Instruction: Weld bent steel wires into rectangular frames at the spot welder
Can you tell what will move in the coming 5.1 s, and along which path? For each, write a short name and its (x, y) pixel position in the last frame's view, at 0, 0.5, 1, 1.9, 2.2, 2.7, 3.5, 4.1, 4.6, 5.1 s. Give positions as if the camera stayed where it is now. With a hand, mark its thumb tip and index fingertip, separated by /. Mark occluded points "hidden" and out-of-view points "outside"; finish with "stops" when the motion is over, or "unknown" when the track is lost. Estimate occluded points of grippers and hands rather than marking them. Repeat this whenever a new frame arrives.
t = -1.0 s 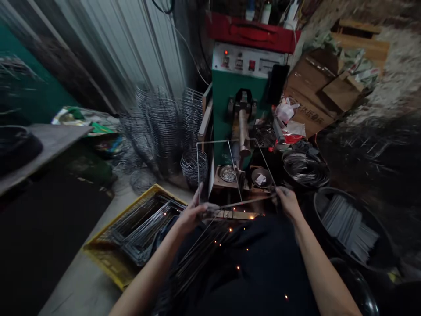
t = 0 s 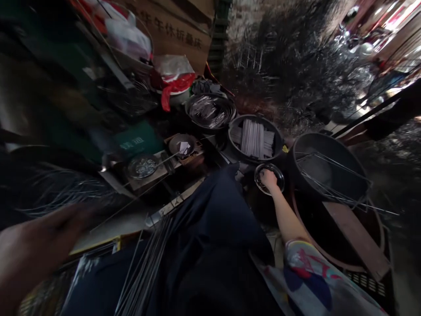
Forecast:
rectangular wire frame with crossbar: (146, 196) (149, 188) (133, 192) (103, 194) (95, 193) (87, 189) (86, 188) (95, 182) (101, 205) outside
right hand: (260, 174)/(260, 174) (264, 176)/(265, 174) (266, 177)/(266, 177) (104, 187)/(119, 191) (96, 188)/(109, 191) (91, 183)/(105, 187) (87, 179)/(106, 183) (92, 168)/(110, 173) (143, 234)/(158, 231) (156, 254)/(167, 250)

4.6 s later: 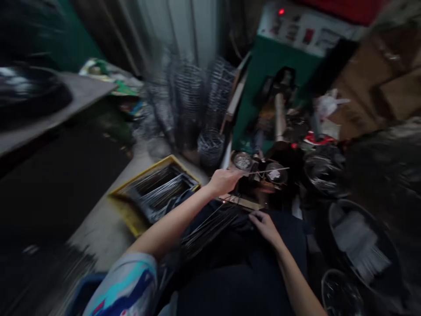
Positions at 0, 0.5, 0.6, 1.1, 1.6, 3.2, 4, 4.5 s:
rectangular wire frame with crossbar: (253, 180) (115, 182) (131, 194) hidden hidden hidden hidden hidden
rectangular wire frame: hidden hidden hidden hidden hidden (254, 193) (242, 216) (235, 229)
bundle of bent steel wires: (207, 230) (207, 230) (207, 230) (195, 240) (204, 237) (248, 246) stops
left hand: (237, 178)/(237, 180) (107, 189)/(118, 190) (120, 196)/(124, 195) (165, 208)/(165, 211) (193, 235)/(193, 239) (234, 210)/(234, 211) unknown
right hand: (249, 215)/(250, 221) (233, 232)/(234, 236) (232, 233)/(232, 235) (233, 231)/(233, 233) (228, 214)/(225, 211) unknown

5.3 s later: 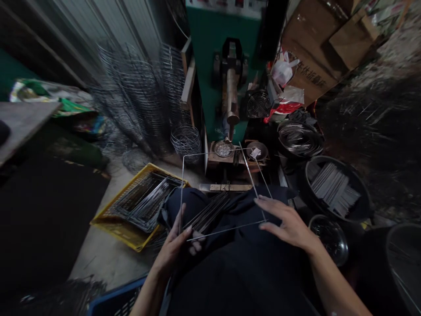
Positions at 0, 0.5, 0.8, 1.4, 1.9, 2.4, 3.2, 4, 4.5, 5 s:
rectangular wire frame: (225, 190) (225, 192) (237, 190) (235, 190) (237, 191) (244, 190) (237, 188) (237, 184) (238, 183) (236, 165)
thin flat metal strip: (253, 182) (254, 189) (250, 183) (246, 182) (245, 177) (219, 184) (236, 188) (237, 184) (238, 183) (237, 167)
left hand: (194, 227)/(183, 208) (194, 228)/(184, 210) (206, 222)/(196, 205) (203, 223)/(193, 206) (204, 223)/(194, 205) (212, 223)/(201, 205) (204, 226)/(193, 206) (204, 225)/(192, 204) (206, 224)/(194, 202) (206, 200)/(196, 182)
right hand: (264, 225)/(258, 201) (256, 218)/(251, 200) (255, 219)/(249, 200) (250, 219)/(244, 201) (249, 216)/(244, 198) (231, 228)/(224, 209) (242, 235)/(235, 211) (247, 230)/(237, 210) (246, 229)/(237, 207) (242, 203)/(238, 184)

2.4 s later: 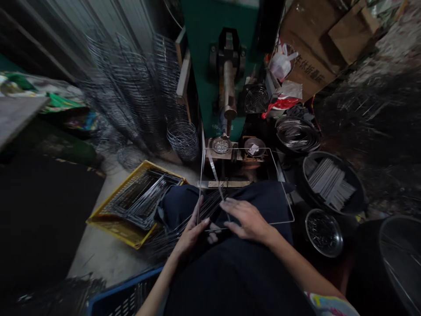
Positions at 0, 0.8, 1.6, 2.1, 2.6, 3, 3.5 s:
rectangular wire frame: (242, 186) (235, 184) (235, 180) (236, 179) (233, 161) (225, 121) (218, 114)
thin flat metal strip: (217, 180) (234, 184) (236, 179) (236, 179) (235, 163) (223, 119) (217, 112)
left hand: (211, 219)/(199, 201) (203, 222)/(191, 202) (202, 221)/(190, 200) (205, 220)/(192, 198) (204, 197)/(193, 178) (200, 141)/(191, 132) (196, 137)/(185, 128)
right hand: (230, 223)/(222, 204) (241, 230)/(233, 206) (245, 225)/(235, 205) (244, 224)/(235, 202) (240, 198)/(236, 180) (237, 144)/(239, 129) (234, 137)/(237, 124)

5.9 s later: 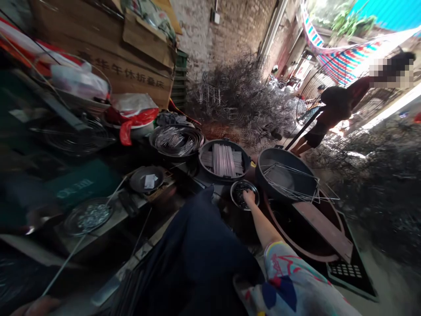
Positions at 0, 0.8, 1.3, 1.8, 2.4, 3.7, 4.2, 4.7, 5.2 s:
rectangular wire frame: hidden (81, 247) (84, 238) (46, 258) (68, 257) (17, 258) (9, 256) (1, 263) (10, 254)
thin flat metal strip: hidden (81, 247) (64, 253) (46, 258) hidden (17, 258) (15, 256) (13, 255) (10, 254)
right hand: (243, 190)/(245, 191) (217, 184)/(217, 182) (157, 209)/(162, 210) (70, 245)/(87, 247) (94, 234)/(104, 235) (28, 248)/(53, 245) (18, 248)/(49, 244) (9, 247)/(40, 244) (19, 235)/(47, 233)

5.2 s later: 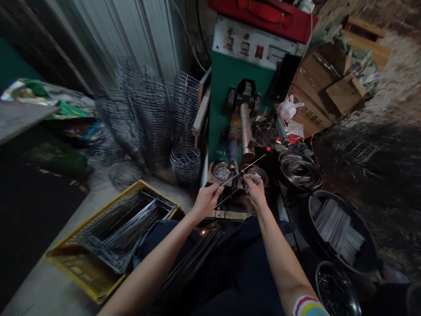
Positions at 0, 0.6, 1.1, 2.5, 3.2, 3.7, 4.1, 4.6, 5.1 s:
rectangular wire frame: (237, 179) (240, 177) (124, 210) hidden hidden hidden hidden hidden hidden
rectangular wire frame: hidden hidden hidden (177, 244) (227, 244) (235, 261) (212, 257) (237, 241) (243, 239)
thin flat metal strip: hidden hidden hidden hidden hidden hidden hidden (282, 241) (245, 235)
left hand: (223, 188)/(219, 197) (224, 184)/(222, 191) (101, 227)/(103, 235) (166, 251)/(163, 257) (230, 256)/(232, 258) (169, 311)/(177, 280) outside/(156, 282) (186, 297)/(175, 262) (197, 289)/(187, 255)
right hand: (244, 175)/(244, 180) (252, 192)/(250, 199) (240, 244)/(239, 245) (315, 223)/(320, 227) unknown

